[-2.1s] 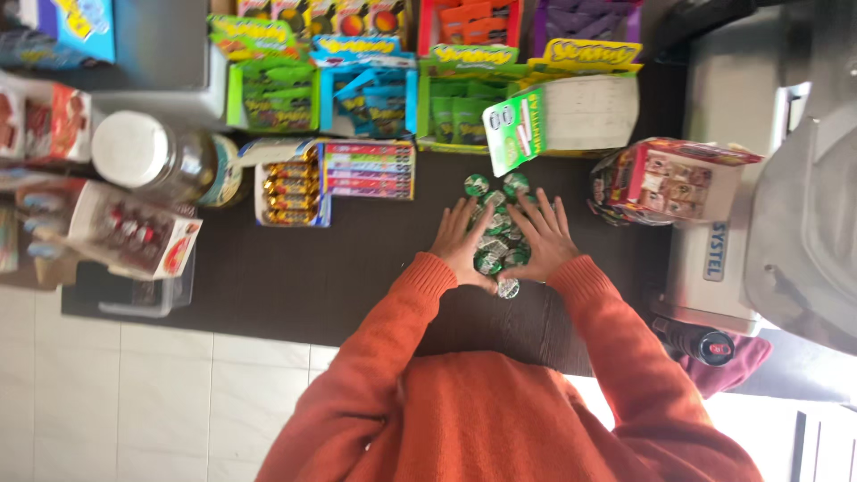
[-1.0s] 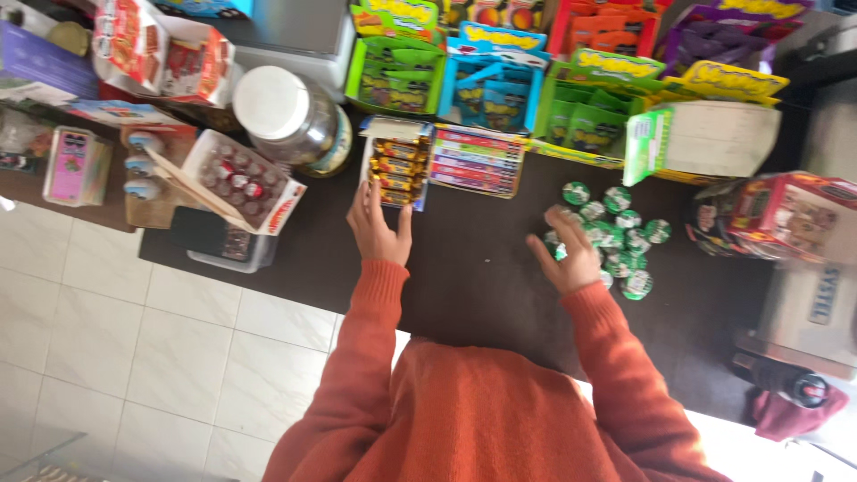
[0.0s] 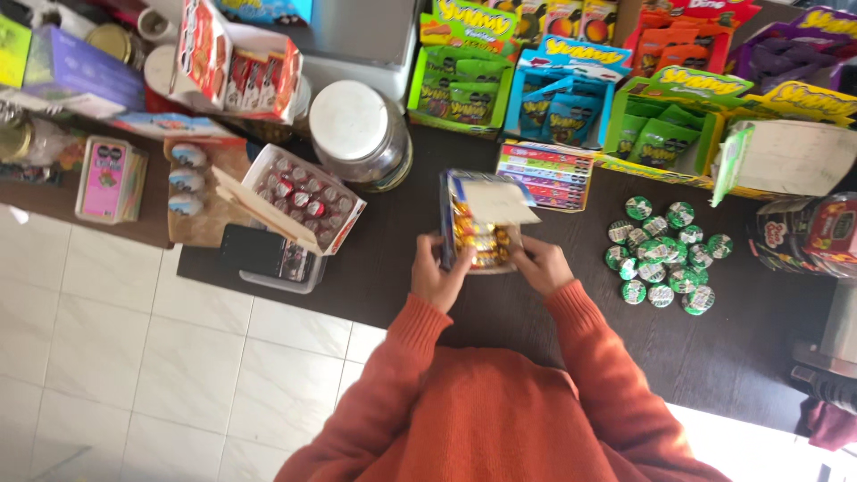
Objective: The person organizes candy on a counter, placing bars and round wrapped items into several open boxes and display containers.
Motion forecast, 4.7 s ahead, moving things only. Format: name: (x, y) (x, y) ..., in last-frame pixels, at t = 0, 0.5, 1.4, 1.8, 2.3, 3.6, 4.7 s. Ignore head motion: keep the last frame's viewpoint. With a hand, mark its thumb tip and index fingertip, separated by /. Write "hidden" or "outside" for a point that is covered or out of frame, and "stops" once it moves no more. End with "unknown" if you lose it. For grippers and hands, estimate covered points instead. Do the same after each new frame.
blue Dos Corazones display box: (482, 225) (561, 266) (644, 255) (651, 258) (636, 257) (635, 295) (572, 98)
bunch of gold-wrapped candy bars: (479, 238) (575, 264) (693, 248) (682, 242) (684, 259) (660, 247) (660, 247)
left hand: (473, 251)/(444, 238) (572, 248)/(596, 245) (710, 258)/(621, 217) (698, 260)/(610, 222) (681, 270)/(596, 225) (620, 272)/(628, 269) (501, 189)/(487, 168)
right hand: (514, 250)/(516, 257) (584, 277)/(576, 279) (690, 248)/(682, 240) (689, 244)/(701, 229) (710, 247)/(737, 225) (634, 293)/(655, 255) (624, 60)/(613, 56)

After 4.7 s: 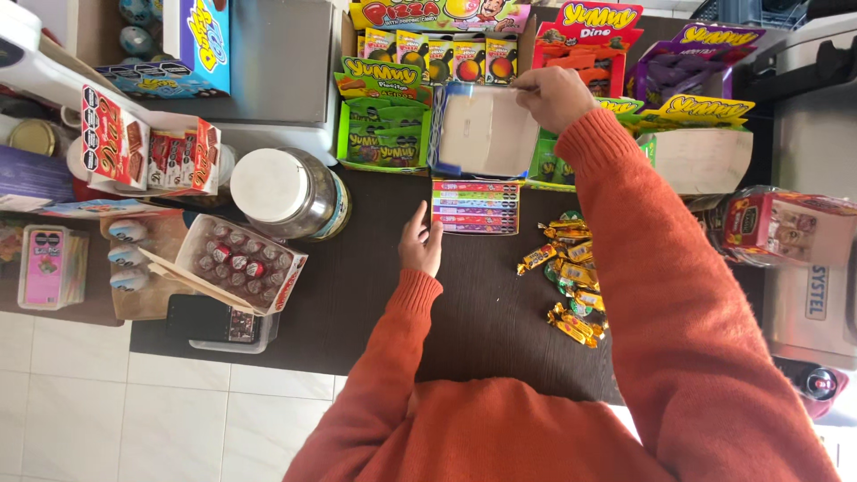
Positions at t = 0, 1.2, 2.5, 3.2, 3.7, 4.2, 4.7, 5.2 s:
blue Dos Corazones display box: (485, 131) (478, 132) (478, 132) (478, 132) (478, 132) (478, 132) (468, 137) (471, 143)
green Mentitas display box: (699, 161) (699, 161) (699, 161) (699, 161) (703, 154) (611, 100) (503, 126) (494, 122)
box of colorful striped candy packs: (475, 206) (420, 220) (385, 205) stops
bunch of round green foil candies: (576, 278) (576, 278) (623, 276) (630, 274) stops
bunch of gold-wrapped candy bars: (569, 268) (569, 268) (588, 263) (588, 260) (587, 250) stops
left hand: (437, 222)/(423, 203) (377, 232)/(367, 222) (573, 338)/(583, 267) (565, 337)/(563, 263) (531, 239)/(513, 193) (467, 166)/(455, 136) (456, 162)/(436, 130) (452, 162)/(439, 138)
right hand: (522, 93)/(513, 89) (446, 254)/(459, 222) (597, 332)/(652, 272) (619, 244)/(631, 220) (619, 200)/(639, 165) (609, 156)/(630, 125) (464, 170)/(464, 135) (525, 168)/(557, 121)

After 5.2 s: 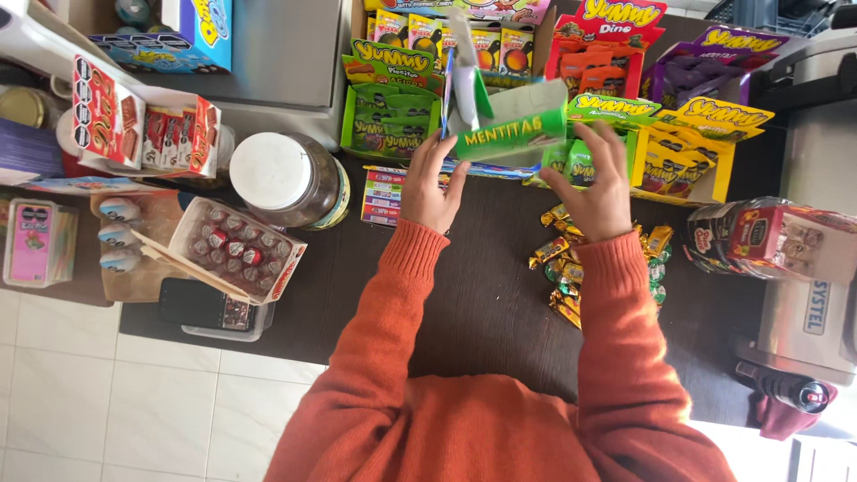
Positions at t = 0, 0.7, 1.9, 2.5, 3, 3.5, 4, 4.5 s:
small red box of square chocolates: (803, 245) (803, 245) (803, 245) (803, 245) (790, 240) (778, 232) (700, 180) (686, 173)
left hand: (466, 160)/(454, 134) (459, 159)/(439, 142) (466, 184)/(446, 179) (587, 277)/(583, 269) (703, 288)/(694, 260) (744, 237)/(728, 216) (662, 187)/(659, 169) (646, 171)/(643, 155)
right hand: (541, 170)/(578, 124) (541, 134)/(564, 86) (524, 204)/(558, 156) (818, 290)/(813, 302) (856, 264)/(820, 259) (829, 248)/(822, 244) (737, 193)/(743, 194) (732, 175)/(728, 168)

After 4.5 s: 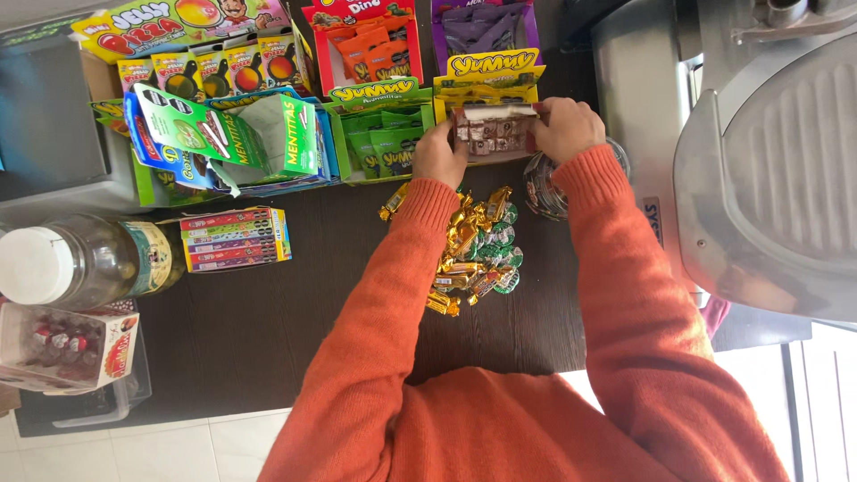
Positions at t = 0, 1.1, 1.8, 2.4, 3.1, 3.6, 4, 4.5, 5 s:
bunch of round green foil candies: (493, 249) (477, 254) (464, 253) (414, 285) stops
bunch of gold-wrapped candy bars: (463, 244) (445, 241) (443, 238) (427, 240) (382, 248) (356, 256) (374, 248) (351, 257) (186, 370)
left hand: (461, 139)/(457, 123) (447, 315)/(426, 242) (441, 288)/(424, 266) (418, 275)/(416, 252) (358, 237)/(337, 221) (372, 255)/(335, 215) (382, 245)/(356, 220) (409, 268)/(358, 219) (325, 261)/(287, 221)
right hand: (533, 122)/(534, 114) (482, 294)/(477, 243) (471, 268)/(474, 258) (462, 268)/(469, 221) (432, 247)/(442, 234) (404, 243)/(416, 194) (427, 228)/(467, 192) (420, 243)/(457, 194) (298, 181)/(279, 148)

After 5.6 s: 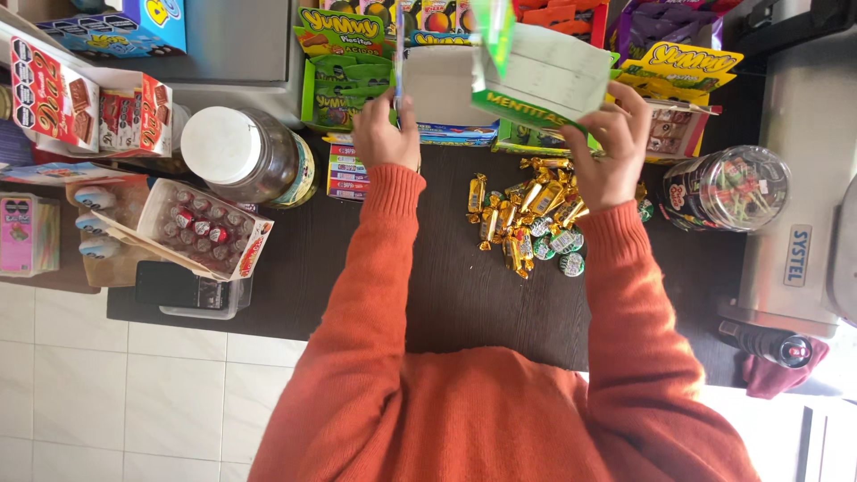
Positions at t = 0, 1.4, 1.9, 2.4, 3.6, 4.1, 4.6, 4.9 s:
blue Dos Corazones display box: (449, 94) (449, 235) (465, 222) (465, 218) (469, 223) stops
green Mentitas display box: (540, 78) (514, 114) stops
gold-wrapped candy bar: hidden hidden hidden (541, 210) (464, 207) (460, 193) stops
left hand: (404, 97)/(395, 94) (413, 203)/(410, 190) (436, 183)/(436, 176) (438, 175)/(423, 165) (441, 225)/(447, 204) (445, 225)/(445, 207) (466, 244)/(468, 238) (476, 251)/(478, 244)
right hand: (565, 126)/(580, 124) (476, 209)/(470, 200) (496, 230)/(497, 212) (534, 203)/(530, 193) (463, 218)/(463, 212) (453, 226)/(451, 223) (525, 265)/(510, 236) (528, 254)/(526, 243)

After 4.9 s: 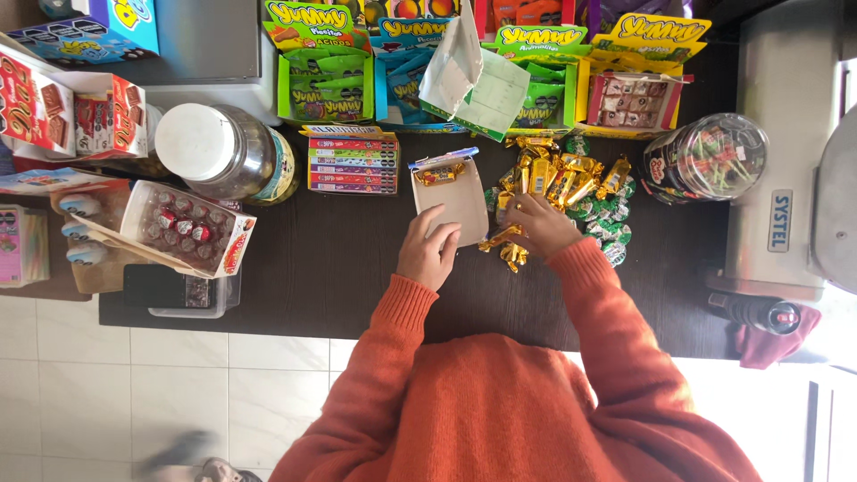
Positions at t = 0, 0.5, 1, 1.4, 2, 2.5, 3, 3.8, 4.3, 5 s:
gold-wrapped candy bar: (503, 237) (501, 229) (446, 200) (446, 199) (449, 199) (442, 194) stops
gold-wrapped candy bar: hidden hidden hidden hidden hidden (508, 251) (512, 247) (466, 234) (435, 215) (437, 210)
left hand: (456, 233)/(457, 226) (478, 235)/(477, 220) (442, 229)/(432, 216) (427, 231)/(425, 219) (428, 232)/(428, 219) (430, 236)/(424, 221) (461, 236)/(461, 232) (457, 241)/(450, 224) (417, 232)/(411, 218) (421, 236)/(413, 225)
right hand: (509, 235)/(507, 224) (494, 235)/(493, 220) (446, 210)/(445, 195) (451, 210)/(448, 192) (450, 207)/(451, 196) (508, 207)/(506, 198) (495, 247)/(527, 245) (465, 247)/(473, 229) (441, 214)/(435, 207) (488, 209)/(517, 197)

